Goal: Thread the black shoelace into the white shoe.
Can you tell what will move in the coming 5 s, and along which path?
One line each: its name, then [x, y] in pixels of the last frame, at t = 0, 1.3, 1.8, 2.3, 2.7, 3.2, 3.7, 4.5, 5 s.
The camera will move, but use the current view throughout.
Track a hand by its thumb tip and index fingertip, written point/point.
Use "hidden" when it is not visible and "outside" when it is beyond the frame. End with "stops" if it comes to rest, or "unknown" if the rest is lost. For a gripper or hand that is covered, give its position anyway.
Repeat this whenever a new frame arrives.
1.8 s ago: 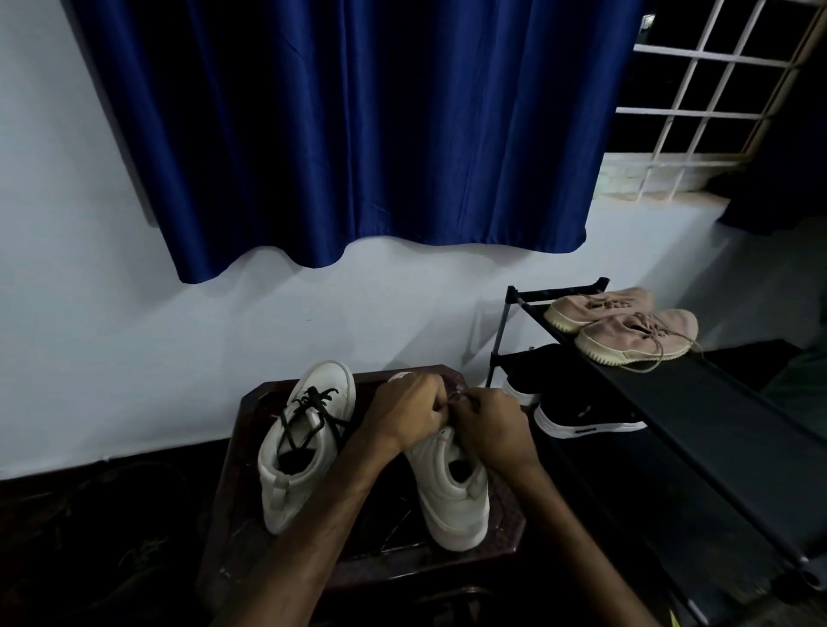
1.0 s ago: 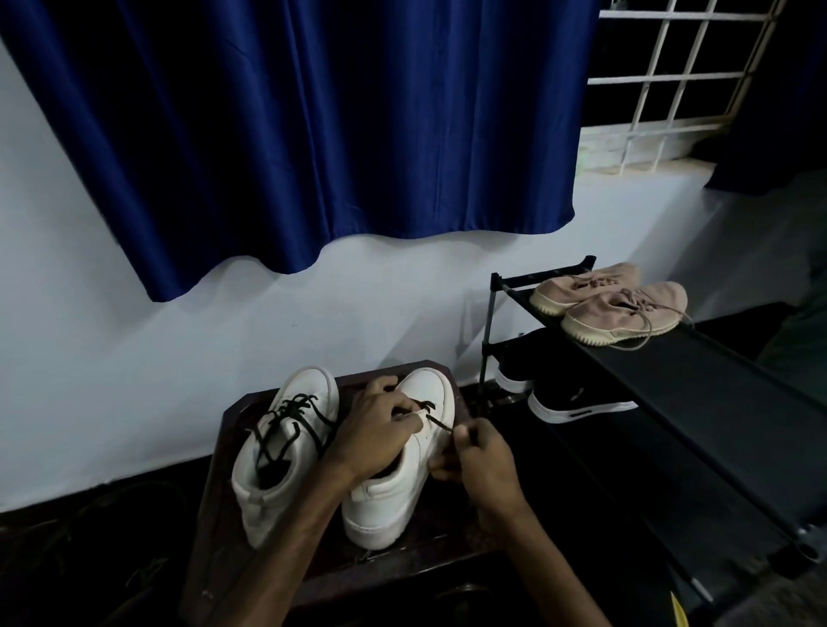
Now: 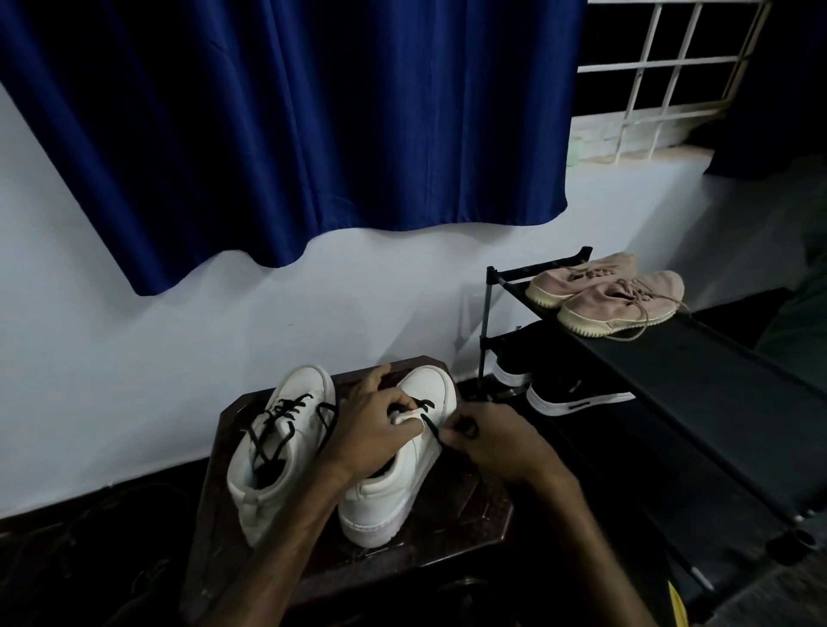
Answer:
black shoelace: [429, 420] [423, 405] [422, 406] [420, 406] [423, 413] [418, 406] [398, 387] [412, 374] [468, 323]
left hand: [421, 426]/[422, 415] [426, 426]/[416, 422] [424, 429]/[415, 421] [430, 428]/[416, 420] [425, 430]/[417, 422] [430, 428]/[405, 397] [377, 400]/[382, 396] [321, 281]/[331, 277] [381, 204]/[418, 237]
right hand: [438, 433]/[443, 437] [420, 421]/[429, 431] [427, 422]/[429, 423] [424, 422]/[427, 424] [431, 426]/[446, 429] [423, 418]/[437, 420] [417, 383]/[429, 385] [467, 119]/[456, 81] [424, 164]/[423, 111]

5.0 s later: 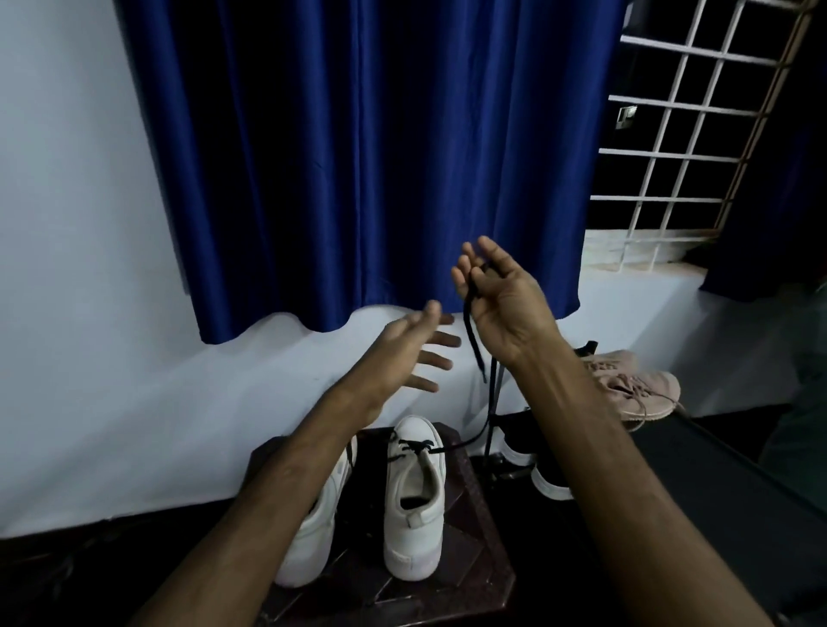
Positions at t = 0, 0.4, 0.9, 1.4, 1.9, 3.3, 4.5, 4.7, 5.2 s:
white sneaker: [415, 498] [415, 498] [415, 498] [414, 494] [414, 495] [413, 495] [434, 495] [430, 494] [426, 495]
black shoelace: [491, 394] [495, 397] [441, 420] [416, 440] [403, 444] [399, 442] [410, 451] [410, 450] [404, 458]
left hand: [436, 299]/[457, 323] [418, 362]/[431, 376] [427, 372]/[412, 372] [421, 453]/[394, 438] [392, 448]/[385, 473] [385, 450]/[379, 476] [423, 469]/[414, 467] [424, 468]/[412, 465] [389, 479]/[388, 482]
right hand: [468, 273]/[472, 240] [482, 312]/[483, 285] [427, 377]/[416, 396] [420, 425]/[421, 431] [411, 441]/[412, 448] [407, 450]/[406, 456] [414, 474]/[423, 465] [422, 470]/[420, 458] [430, 471]/[428, 458]

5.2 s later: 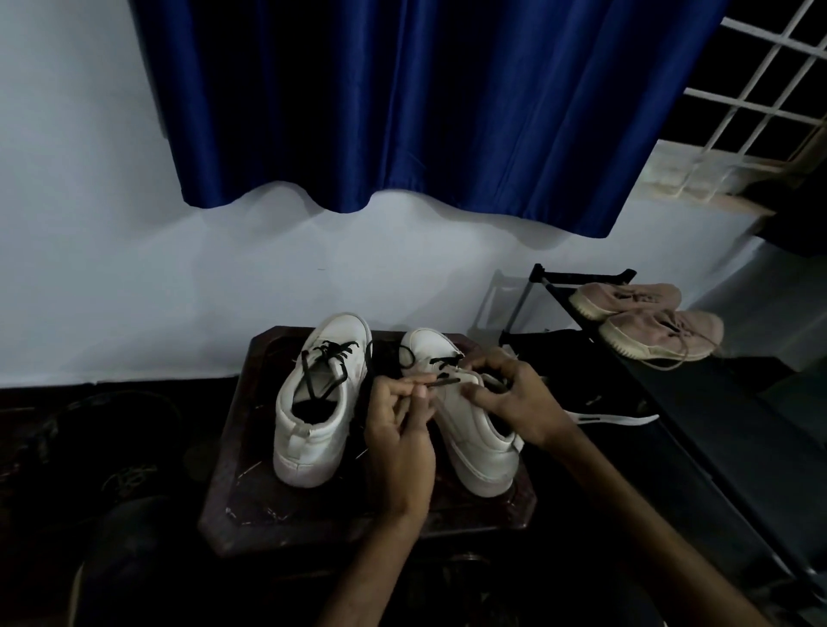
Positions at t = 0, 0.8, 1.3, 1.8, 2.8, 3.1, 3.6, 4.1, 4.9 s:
white sneaker: [463, 414] [468, 419] [476, 420] [472, 417] [477, 423] [479, 417] stops
black shoelace: [442, 371] [444, 365] [452, 368] [432, 360] [437, 375] [443, 390] [435, 306] [435, 281] [454, 377]
left hand: [421, 392]/[422, 396] [381, 317]/[413, 329] [459, 380]/[443, 372] [326, 314]/[337, 320] [433, 465]/[417, 455] [425, 461]/[408, 468] [402, 334]/[413, 330] outside [429, 268]/[456, 277]
right hand: [463, 387]/[462, 373] [465, 390]/[464, 376] [462, 393]/[464, 377] [470, 393]/[465, 354] [443, 348]/[423, 335] [422, 357]/[423, 336] [444, 167]/[427, 182] [421, 199]/[416, 192] [500, 387]/[502, 379]

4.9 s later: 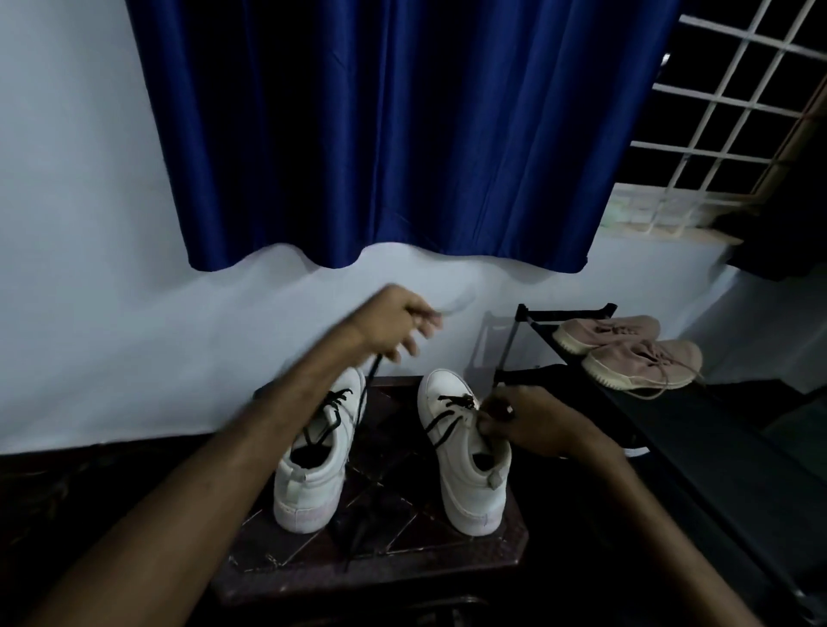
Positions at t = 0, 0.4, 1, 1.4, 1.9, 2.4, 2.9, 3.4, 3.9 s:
white sneaker: [465, 451] [475, 454] [478, 456] [477, 456] [483, 455] [479, 455] [473, 458] [456, 457] [454, 458]
black shoelace: [439, 416] [460, 409] [469, 402] [470, 403] [464, 418] [484, 410] [484, 410] [469, 402] [476, 408]
left hand: [411, 319]/[435, 325] [455, 396]/[453, 412] [465, 387]/[463, 390] [472, 389]/[464, 405] [479, 398]/[475, 405] [481, 395]/[472, 392] [475, 405]/[473, 399] [478, 409]/[467, 418] [467, 411]/[448, 425]
right hand: [484, 424]/[487, 416] [496, 407]/[487, 407] [496, 407]/[487, 410] [496, 407]/[493, 412] [501, 412]/[509, 425] [496, 408]/[499, 421] [485, 406]/[498, 423] [486, 420]/[476, 427] [475, 418]/[473, 423]

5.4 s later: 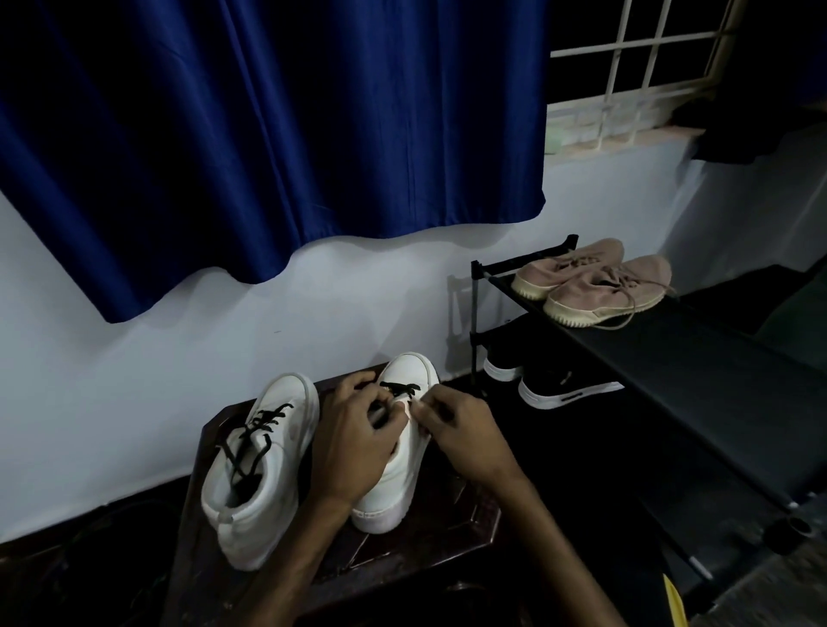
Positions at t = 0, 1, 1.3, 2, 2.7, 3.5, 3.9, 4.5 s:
black shoelace: [402, 392] [413, 407] [405, 399] [411, 407] [414, 404] [395, 382] [409, 268] [416, 293]
left hand: [402, 407]/[393, 413] [398, 405]/[390, 405] [399, 405]/[391, 405] [397, 406]/[389, 406] [398, 398]/[392, 406] [397, 409]/[373, 393] [386, 226]/[431, 244] [394, 290]/[393, 300]
right hand: [414, 404]/[425, 421] [456, 455]/[461, 449] [426, 420]/[437, 422] [503, 497]/[495, 487] [447, 438]/[461, 446] [449, 351]/[456, 371] [413, 155]/[399, 112] [449, 244]/[453, 231]

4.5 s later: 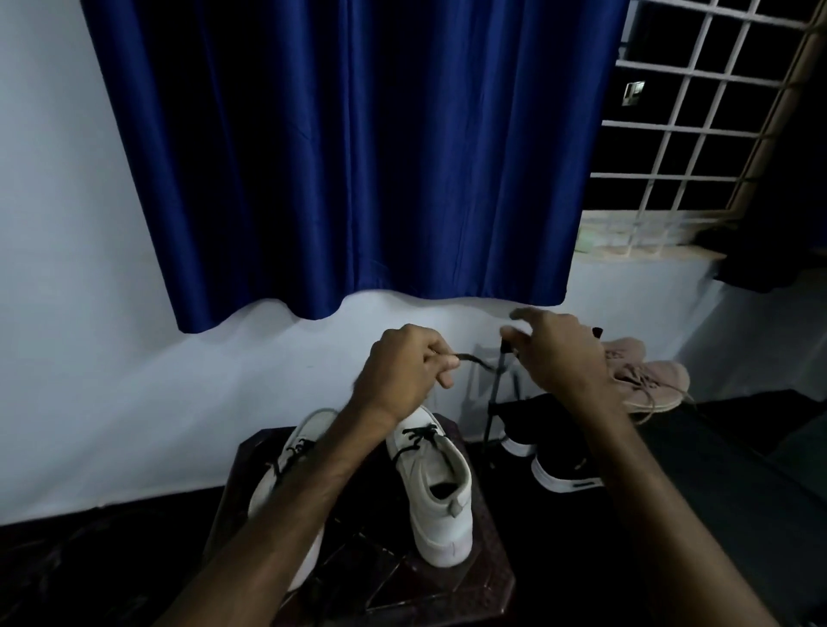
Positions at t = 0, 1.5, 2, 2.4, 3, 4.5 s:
black shoelace: [476, 362] [415, 433] [420, 436] [410, 459] stops
left hand: [457, 356]/[455, 364] [412, 446]/[416, 467] [417, 460]/[412, 458] [368, 512]/[375, 513] [401, 475]/[407, 506] [392, 498]/[385, 527]
right hand: [504, 325]/[506, 313] [419, 447]/[430, 438] [415, 453]/[432, 456] [436, 463]/[430, 451] [431, 466]/[429, 452] [456, 449]/[447, 446]

